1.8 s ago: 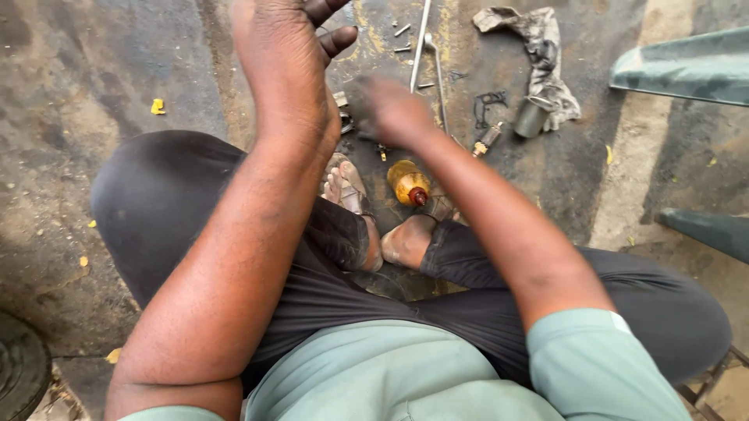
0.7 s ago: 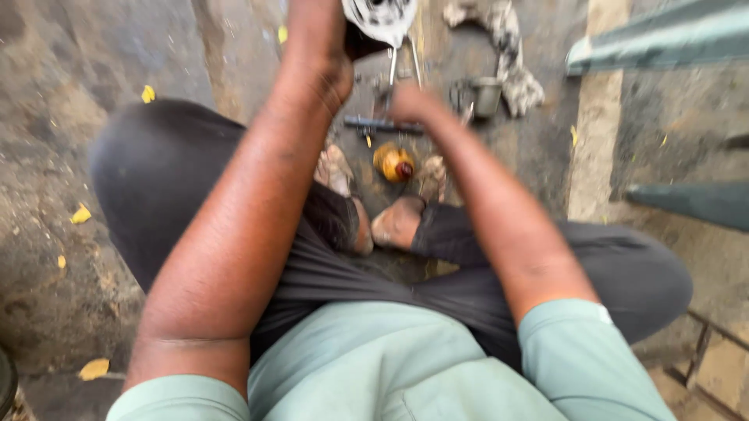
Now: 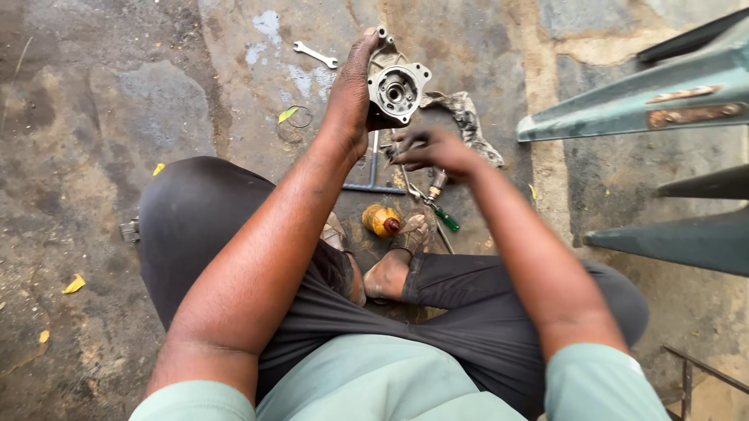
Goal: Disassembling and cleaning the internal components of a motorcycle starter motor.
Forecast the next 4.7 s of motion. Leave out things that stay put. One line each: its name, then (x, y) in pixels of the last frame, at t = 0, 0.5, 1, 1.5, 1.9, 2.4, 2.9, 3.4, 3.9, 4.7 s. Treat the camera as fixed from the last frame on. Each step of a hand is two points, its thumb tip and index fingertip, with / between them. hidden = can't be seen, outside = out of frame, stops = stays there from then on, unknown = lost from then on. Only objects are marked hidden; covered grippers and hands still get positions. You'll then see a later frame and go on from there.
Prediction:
cast metal starter motor housing: (396, 87) (426, 131) (431, 132) (428, 146) (429, 147) (433, 146) (440, 144) (437, 135) (431, 131) (433, 131)
black brush holder plate with copper lead: (398, 147) (493, 139) (450, 158) (444, 162) (456, 154) (456, 155) (466, 150) (451, 141) (446, 144) (435, 139)
left hand: (368, 37)/(380, 38) (414, 84)/(422, 86) (424, 97)/(426, 97) (431, 107)/(434, 116) (436, 109)/(433, 122) (450, 133)/(428, 116) (461, 159)/(436, 126) (451, 142)/(423, 113) (446, 139)/(418, 109) (428, 98)/(426, 110)
right hand: (401, 158)/(406, 155) (494, 165)/(507, 149) (435, 186)/(450, 150) (436, 192)/(440, 158) (441, 188)/(456, 132) (460, 157)/(461, 137) (460, 156)/(476, 117) (506, 142)/(498, 129) (434, 164)/(459, 133) (441, 156)/(446, 147)

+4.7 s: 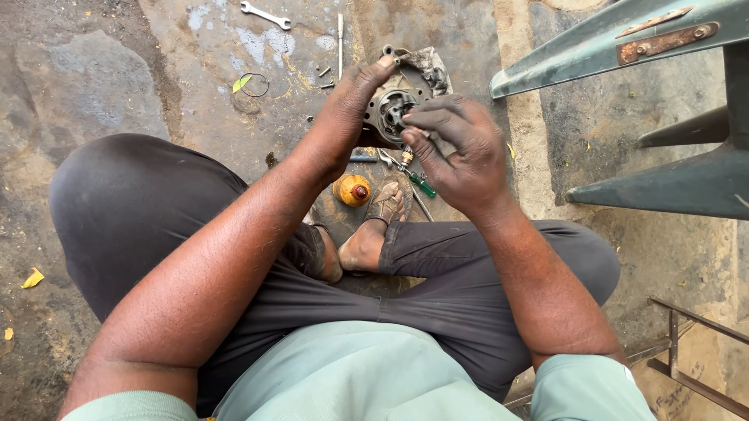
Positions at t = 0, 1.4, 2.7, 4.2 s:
cast metal starter motor housing: (397, 103) (387, 85) (391, 96) (394, 100)
black brush holder plate with copper lead: (397, 113) (399, 103) (395, 121) (397, 130)
left hand: (385, 65)/(390, 79) (395, 96)/(368, 57) (390, 74)/(384, 67) (398, 88)/(387, 73)
right hand: (405, 132)/(411, 121) (393, 134)/(400, 126) (404, 153)/(413, 141) (400, 159)/(407, 112)

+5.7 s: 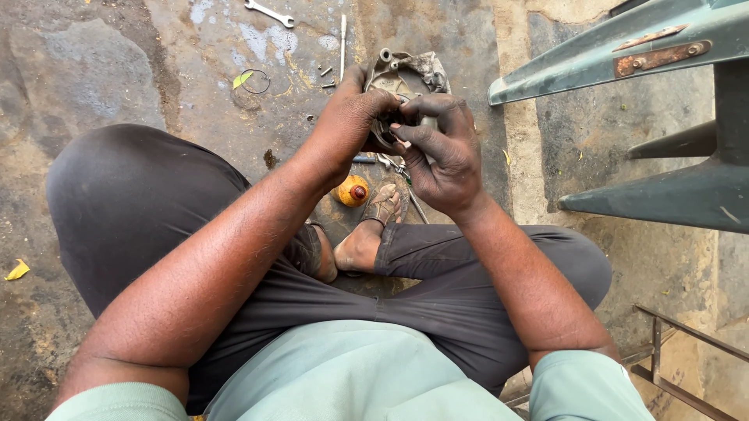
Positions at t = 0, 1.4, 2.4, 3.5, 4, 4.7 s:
cast metal starter motor housing: (393, 98) (409, 95) (402, 96) (414, 86) (420, 87) (418, 94)
black brush holder plate with copper lead: (390, 126) (414, 114) (404, 115) (422, 110) (425, 116) (430, 121)
left hand: (389, 99)/(383, 78) (407, 102)/(399, 52) (387, 85)/(393, 50) (416, 105)/(399, 37) (418, 108)/(401, 35) (421, 112)/(405, 53)
right hand: (393, 143)/(394, 134) (411, 137)/(435, 74) (398, 137)/(416, 102) (413, 140)/(436, 77) (420, 145)/(430, 96) (424, 148)/(436, 95)

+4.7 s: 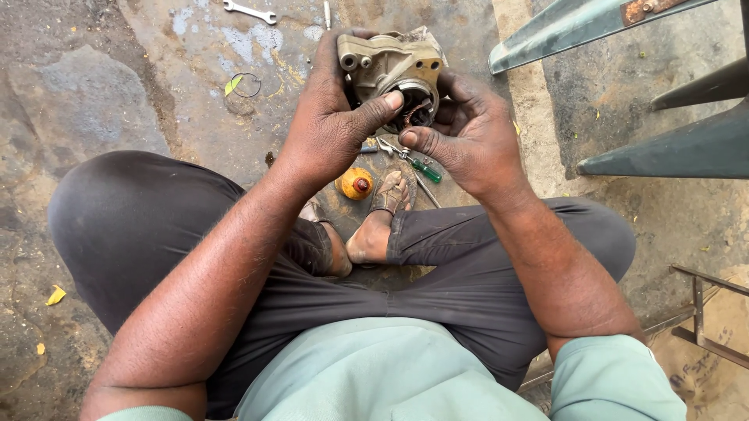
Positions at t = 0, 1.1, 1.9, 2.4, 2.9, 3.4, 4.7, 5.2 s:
cast metal starter motor housing: (393, 80) (399, 94) (400, 86) (392, 87) (389, 90) (387, 90) (385, 78) (368, 62)
black brush holder plate with copper lead: (411, 106) (414, 112) (419, 106) (411, 108) (406, 108) (403, 109) (405, 100) (396, 81)
left hand: (399, 99)/(374, 36) (385, 104)/(381, 44) (404, 107)/(378, 38) (397, 114)/(374, 40) (400, 98)/(371, 43) (391, 102)/(366, 47) (399, 96)/(360, 40) (384, 77)/(339, 27)
right hand: (407, 138)/(415, 76) (416, 102)/(414, 77) (433, 129)/(422, 77) (423, 128)/(417, 74) (420, 130)/(413, 76) (414, 133)/(413, 78) (410, 122)/(411, 77) (399, 108)/(411, 69)

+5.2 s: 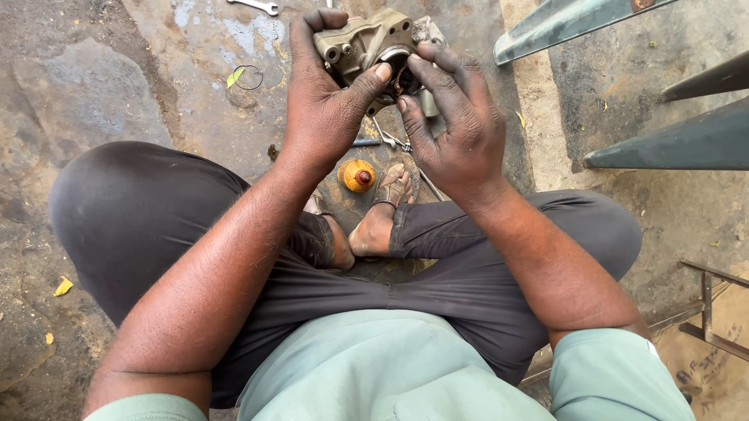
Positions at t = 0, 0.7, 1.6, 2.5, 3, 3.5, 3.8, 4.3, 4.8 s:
cast metal starter motor housing: (369, 56) (384, 64) (375, 62) (364, 52) (378, 64) (316, 38) (322, 40) (312, 28) outside
black brush holder plate with copper lead: (397, 75) (408, 90) (399, 85) (363, 46) (377, 63) (296, 20) (311, 27) (309, 21) outside
left hand: (385, 70)/(339, 21) (402, 86)/(363, 30) (393, 80)/(354, 28) (333, 33)/(371, 46) (350, 48)/(362, 55) outside/(333, 19) (261, 5)/(312, 17) outside/(296, 0) outside
right hand: (400, 102)/(411, 62) (420, 92)/(429, 86) (419, 104)/(421, 94) (416, 99)/(416, 80) (396, 107)/(397, 100) (385, 116)/(388, 119) (429, 68)/(431, 65) (400, 129)/(405, 120) (347, 91)/(348, 85)

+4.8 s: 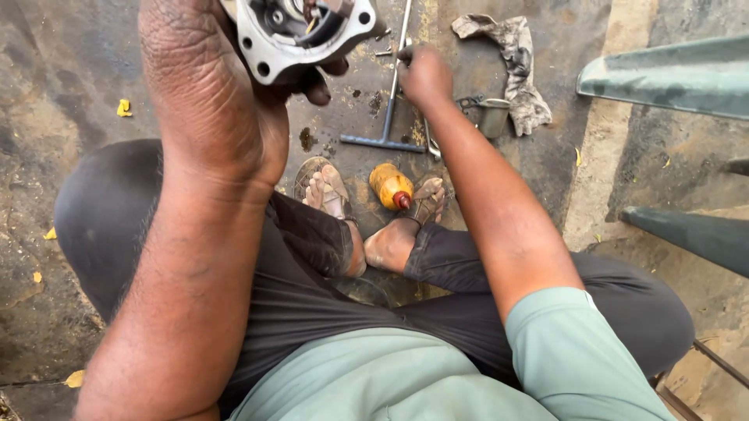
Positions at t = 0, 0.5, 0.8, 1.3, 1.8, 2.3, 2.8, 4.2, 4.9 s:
cast metal starter motor housing: (304, 26) outside outside (333, 3) (326, 6) (322, 0) (337, 5) (428, 254) (428, 254)
black brush holder plate with copper lead: (302, 15) outside outside (336, 2) (331, 5) (328, 0) (342, 4) (418, 243) (418, 243)
small metal screw: hidden hidden hidden hidden hidden hidden hidden (503, 189) (490, 171)
left hand: outside outside outside outside outside outside outside (501, 194)/(494, 171) (474, 163)/(470, 160)
right hand: (400, 67)/(402, 59) (384, 59)/(395, 65) (400, 56)/(406, 52) (372, 56)/(372, 52) (373, 58)/(374, 52) (378, 58)/(380, 46) (367, 64)/(374, 58) (503, 203)/(515, 200) (506, 171)/(514, 153)

